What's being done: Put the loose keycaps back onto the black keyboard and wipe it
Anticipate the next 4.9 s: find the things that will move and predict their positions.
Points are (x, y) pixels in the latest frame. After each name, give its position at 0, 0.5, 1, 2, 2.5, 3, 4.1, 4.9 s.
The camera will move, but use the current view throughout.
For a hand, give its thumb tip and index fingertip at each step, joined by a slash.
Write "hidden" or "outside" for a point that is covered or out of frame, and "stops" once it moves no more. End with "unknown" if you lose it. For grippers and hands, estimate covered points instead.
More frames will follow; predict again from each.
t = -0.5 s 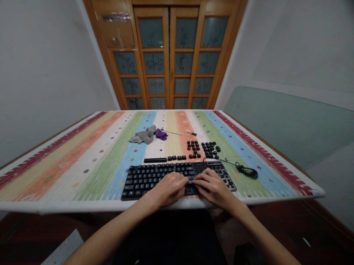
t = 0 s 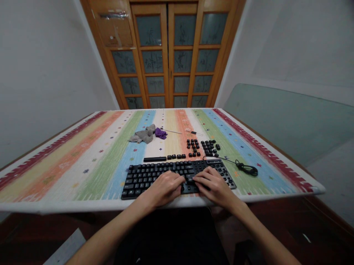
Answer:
right hand: (197, 182)/(191, 181) (196, 184)/(191, 183) (196, 185)/(190, 184) (196, 186)/(191, 185) (195, 185)/(189, 182) (192, 187)/(187, 184) (183, 185)/(180, 185) (184, 185)/(181, 188)

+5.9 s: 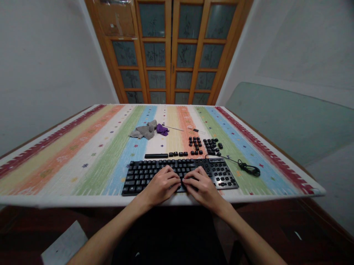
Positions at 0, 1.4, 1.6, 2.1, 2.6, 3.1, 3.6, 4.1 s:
black spacebar keycap: (157, 155) (157, 155) (157, 155) (157, 155) (157, 156) (158, 167) (161, 189) (162, 189)
left hand: (181, 184)/(182, 185) (180, 183)/(182, 186) (181, 184)/(179, 186) (180, 184)/(180, 182) (154, 156)/(157, 157) (153, 170)/(156, 170) (153, 193)/(158, 191) (151, 192)/(159, 192)
right hand: (186, 183)/(182, 184) (186, 184)/(185, 185) (187, 185)/(183, 183) (187, 182)/(183, 182) (187, 179)/(184, 181) (180, 182)/(174, 174) (174, 191)/(168, 185) (172, 191)/(167, 189)

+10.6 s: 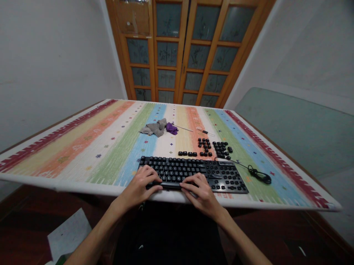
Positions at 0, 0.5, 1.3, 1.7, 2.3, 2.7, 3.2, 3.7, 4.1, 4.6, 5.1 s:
left hand: (162, 187)/(161, 184) (162, 187)/(161, 184) (163, 187)/(161, 188) (163, 187)/(161, 187) (160, 182)/(163, 181) (161, 184)/(162, 182) (161, 185)/(159, 190) (161, 185)/(161, 189) (162, 188)/(161, 187) (178, 155)/(178, 154) (183, 156)/(186, 155)
right hand: (185, 188)/(179, 185) (185, 187)/(179, 184) (186, 190)/(180, 187) (185, 188)/(182, 189) (185, 184)/(180, 180) (183, 187)/(179, 185) (184, 189)/(180, 191) (183, 189)/(180, 190) (184, 192)/(181, 188) (194, 152)/(192, 151) (191, 155)/(188, 154)

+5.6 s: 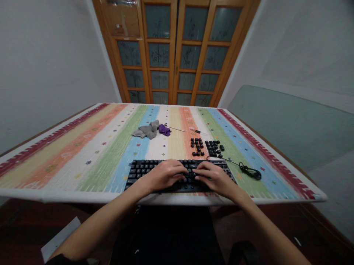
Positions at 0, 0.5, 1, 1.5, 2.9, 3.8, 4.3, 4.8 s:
row of four black keycaps: (190, 174) (190, 187) stops
left hand: (184, 176)/(187, 175) (186, 190)/(187, 191) (181, 190)/(187, 191) (179, 191)/(187, 193) (185, 192)/(186, 194) (179, 189)/(187, 188) (181, 189)/(185, 188) (179, 190)/(184, 190)
right hand: (197, 177)/(191, 173) (198, 187)/(191, 184) (199, 188)/(191, 185) (199, 188)/(192, 186) (198, 187)/(191, 185) (196, 190)/(189, 187) (200, 189)/(196, 190) (203, 190)/(197, 192)

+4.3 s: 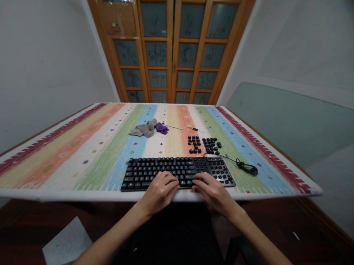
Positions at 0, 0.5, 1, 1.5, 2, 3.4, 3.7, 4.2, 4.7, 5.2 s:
small black arrow keycap: (191, 152) (191, 152) (191, 152) (191, 152) (191, 152) (191, 152) (190, 153) (190, 184) (189, 185) (192, 183)
small black arrow keycap: (199, 151) (199, 151) (199, 151) (199, 151) (199, 151) (200, 150) (200, 155) (200, 183) (199, 185) (205, 184)
left hand: (178, 186)/(181, 185) (175, 187)/(180, 187) (179, 188)/(178, 189) (191, 189)/(195, 180) (184, 189)/(194, 181) (190, 153)/(191, 154) (189, 155)/(192, 155) (189, 184)/(192, 185) (190, 187)/(190, 188) (194, 175)/(192, 175)
right hand: (196, 185)/(192, 186) (199, 187)/(192, 188) (198, 186)/(192, 187) (197, 189)/(192, 186) (197, 187)/(191, 183) (201, 151)/(197, 152) (202, 160)/(199, 158) (200, 183)/(197, 183) (198, 184)/(199, 190) (202, 169)/(199, 170)

